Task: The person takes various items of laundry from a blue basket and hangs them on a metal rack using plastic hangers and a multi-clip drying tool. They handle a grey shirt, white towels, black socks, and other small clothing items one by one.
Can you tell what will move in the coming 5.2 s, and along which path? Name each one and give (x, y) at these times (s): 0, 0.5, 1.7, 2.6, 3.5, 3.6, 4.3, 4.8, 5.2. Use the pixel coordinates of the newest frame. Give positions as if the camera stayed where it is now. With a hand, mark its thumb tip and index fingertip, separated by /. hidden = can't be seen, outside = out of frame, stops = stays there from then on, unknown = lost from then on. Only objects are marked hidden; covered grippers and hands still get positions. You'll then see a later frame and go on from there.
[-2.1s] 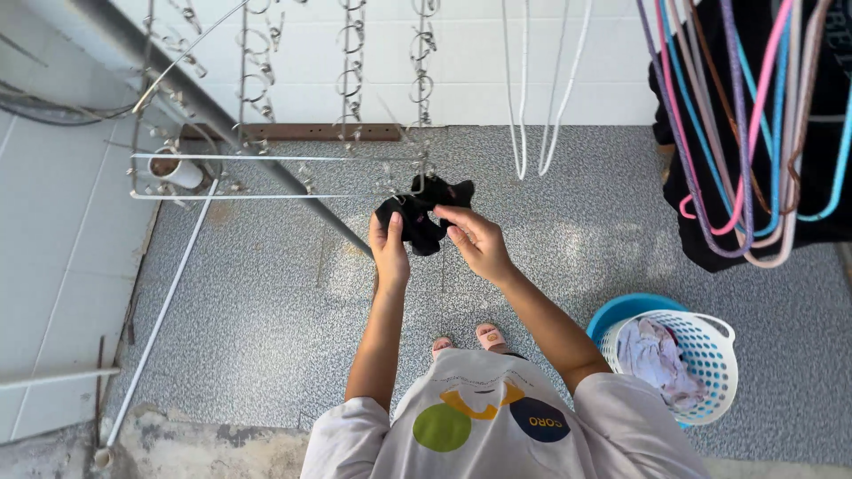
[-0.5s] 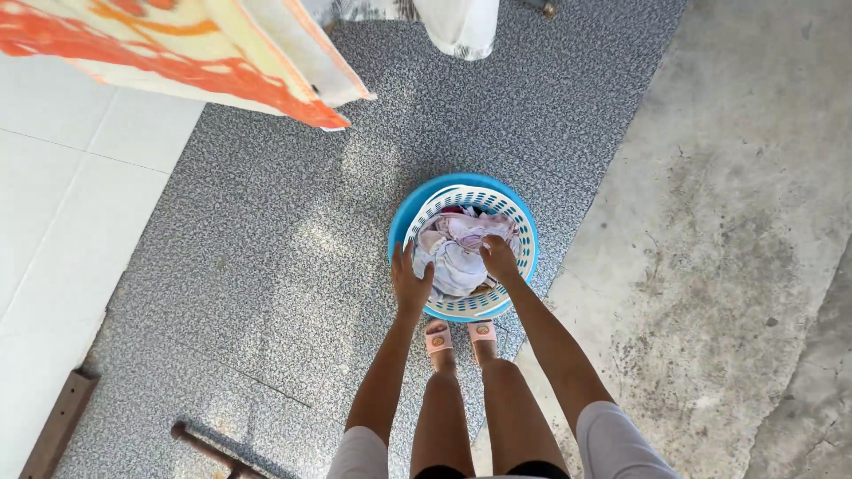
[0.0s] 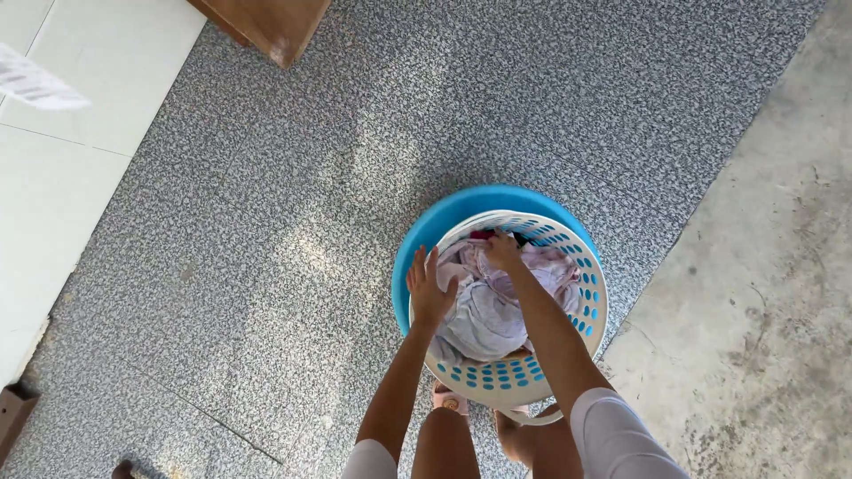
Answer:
dark red lace bra: (482, 236) (510, 283) outside outside outside outside outside outside outside
left hand: (455, 279)/(433, 248) (502, 310)/(482, 265) outside outside outside outside outside outside outside
right hand: (479, 235)/(482, 228) (524, 278)/(517, 281) outside outside outside outside outside outside outside

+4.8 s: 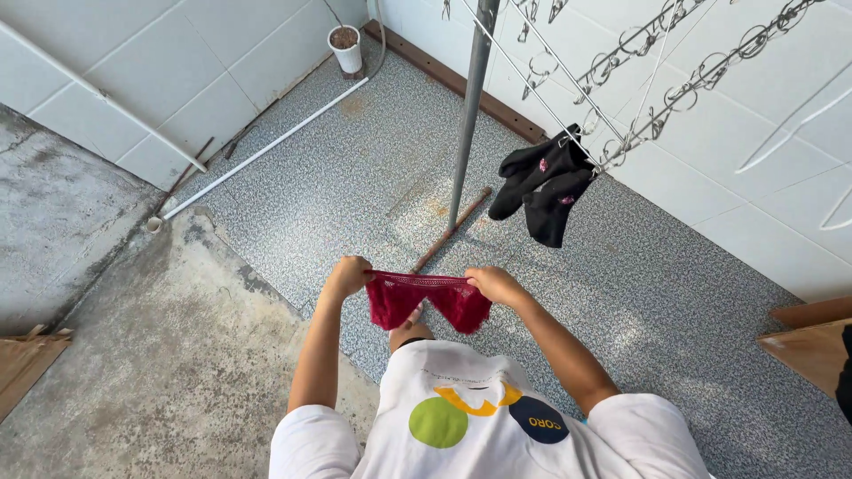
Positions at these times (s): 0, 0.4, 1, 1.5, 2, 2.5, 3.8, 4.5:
dark red lace bra: (426, 295) (413, 205) (405, 173) (410, 161) (425, 186) (430, 194) (415, 164) (392, 148)
metal multi-clip drying hanger: (619, 67) (619, 67) (531, 51) (532, 60) (527, 64) (528, 63) (553, 71) (544, 57)
left hand: (374, 276)/(372, 272) (367, 178)/(375, 167) (419, 137)/(421, 138) (424, 126)/(428, 131) (444, 155)/(448, 159) (454, 167)/(457, 170) (392, 152)/(395, 144) (401, 109)/(403, 105)
right hand: (467, 280)/(468, 281) (458, 203)/(457, 202) (421, 119)/(457, 105) (440, 104)/(441, 98) (439, 140)/(456, 128) (472, 147)/(469, 152) (426, 156)/(433, 154) (395, 83)/(404, 71)

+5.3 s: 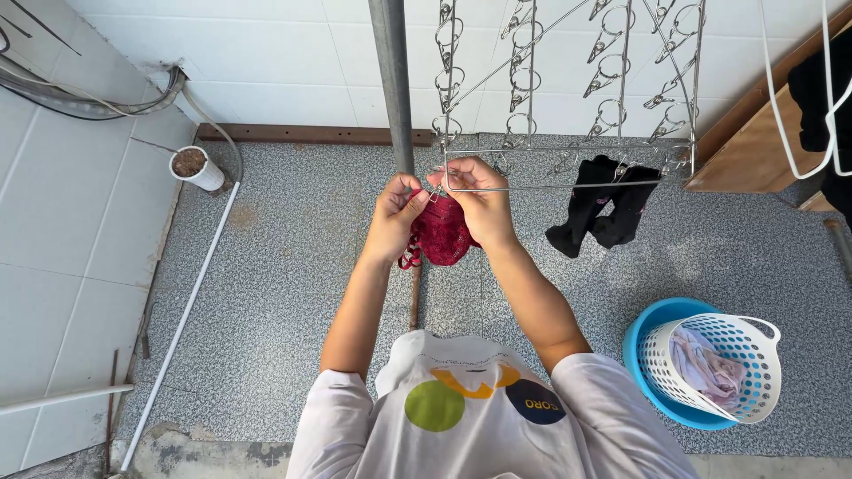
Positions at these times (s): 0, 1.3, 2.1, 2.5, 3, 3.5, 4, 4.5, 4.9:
dark red lace bra: (442, 232) (339, 103) stops
pale pink crop top: hidden (719, 343) (719, 343) (718, 343) (791, 336) (799, 333) (648, 308) (536, 302) (525, 267)
metal multi-clip drying hanger: (570, 80) hidden hidden hidden hidden hidden hidden hidden (489, 59)
left hand: (425, 193)/(421, 190) (713, 337)/(730, 315) (727, 319)/(741, 304) (714, 332)/(717, 317) (820, 333)/(840, 319) outside (699, 311)/(710, 297) (534, 339)/(533, 303) (502, 290)/(498, 278)
right hand: (446, 179)/(445, 170) (768, 419)/(779, 415) (727, 358)/(734, 344) (756, 344)/(754, 343) outside outside (715, 325)/(688, 294) (610, 289)/(600, 283) (584, 250)/(585, 239)

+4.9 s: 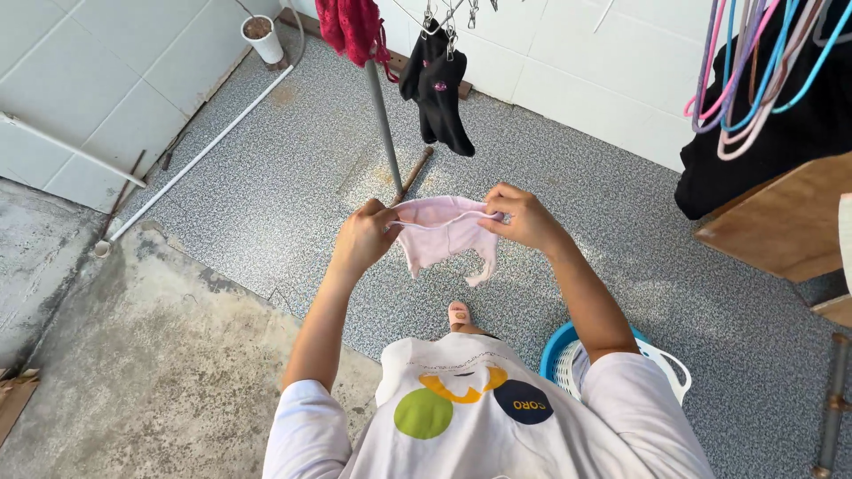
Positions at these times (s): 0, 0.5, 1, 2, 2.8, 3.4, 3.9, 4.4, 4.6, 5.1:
pale pink crop top: (445, 232) (476, 152) (494, 141) (478, 121) (486, 145) (481, 148) (437, 153) (416, 107) (421, 109) (451, 112)
metal multi-clip drying hanger: (450, 13) (450, 13) outside outside outside outside outside outside outside outside
left hand: (398, 228)/(399, 217) (451, 138)/(445, 101) (434, 56)/(445, 6) (442, 53)/(450, 21) outside (354, 21)/(353, 5) (423, 131)/(422, 120) (383, 89)/(383, 68) (395, 83)/(392, 64) (422, 76)/(412, 58)
right hand: (480, 226)/(487, 218) (527, 119)/(525, 113) (497, 76)/(503, 56) (511, 11)/(510, 13) (528, 40)/(547, 53) (504, 64)/(507, 58) (441, 70)/(458, 40) (439, 9)/(439, 5) (452, 5)/(464, 3) (498, 70)/(496, 38)

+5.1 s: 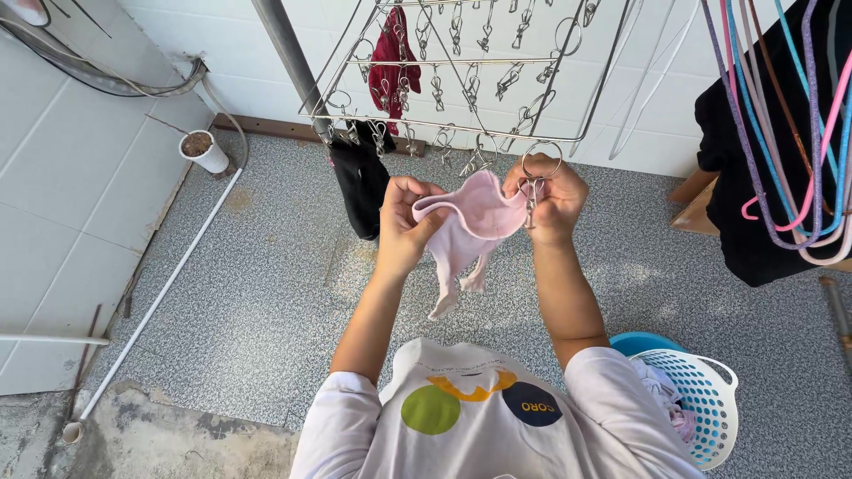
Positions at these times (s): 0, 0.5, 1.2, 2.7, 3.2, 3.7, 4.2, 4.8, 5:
pale pink crop top: (469, 224) (455, 240) (439, 240) (365, 235) (360, 223) (349, 213) (323, 200) (342, 228) (342, 228)
metal multi-clip drying hanger: (473, 60) (453, 70) (458, 71) (449, 61) (436, 70) (429, 76) (400, 77) (299, 140) (299, 140)
left hand: (443, 210)/(425, 194) (442, 216)/(437, 199) (438, 215)/(428, 202) (437, 193)/(427, 187) (424, 188)/(424, 175) (412, 179)/(412, 166) (370, 189)/(367, 168) (516, 277)/(521, 255) (586, 323)/(599, 304)
right hand: (543, 206)/(522, 168) (474, 190)/(479, 164) (453, 194)/(459, 189) (462, 130)/(458, 117) (454, 156)/(445, 139) (429, 159)/(438, 152) (381, 189)/(383, 155) (592, 329)/(599, 316) (673, 413)/(677, 406)

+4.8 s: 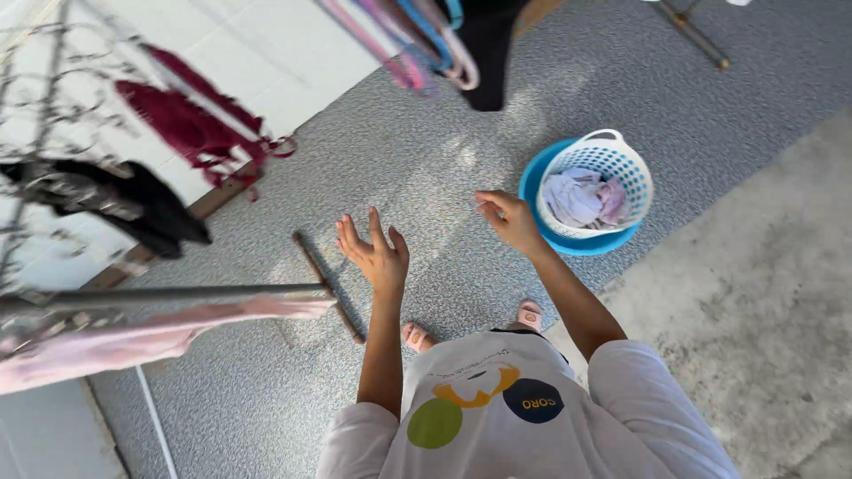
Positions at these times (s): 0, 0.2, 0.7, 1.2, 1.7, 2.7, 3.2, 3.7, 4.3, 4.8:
lilac-pink underwear: (612, 201) (612, 201) (612, 201) (611, 181) (604, 193) (529, 235) (394, 341) (349, 348) (338, 342) (353, 328)
left hand: (389, 228)/(373, 210) (475, 208)/(470, 185) (539, 189)/(544, 164) (540, 176)/(546, 156) (589, 190)/(600, 166) (522, 255)/(515, 212) (396, 314)/(399, 295) (310, 381)/(299, 358) (318, 336)/(304, 320) (322, 328)/(313, 309)
right hand: (481, 210)/(477, 195) (590, 207)/(589, 200) (600, 208)/(602, 203) (590, 200)/(590, 186) (624, 196)/(624, 189) (542, 235)/(535, 229) (427, 301)/(415, 296) (395, 303)/(392, 296) (383, 286)/(375, 267) (378, 319)/(369, 305)

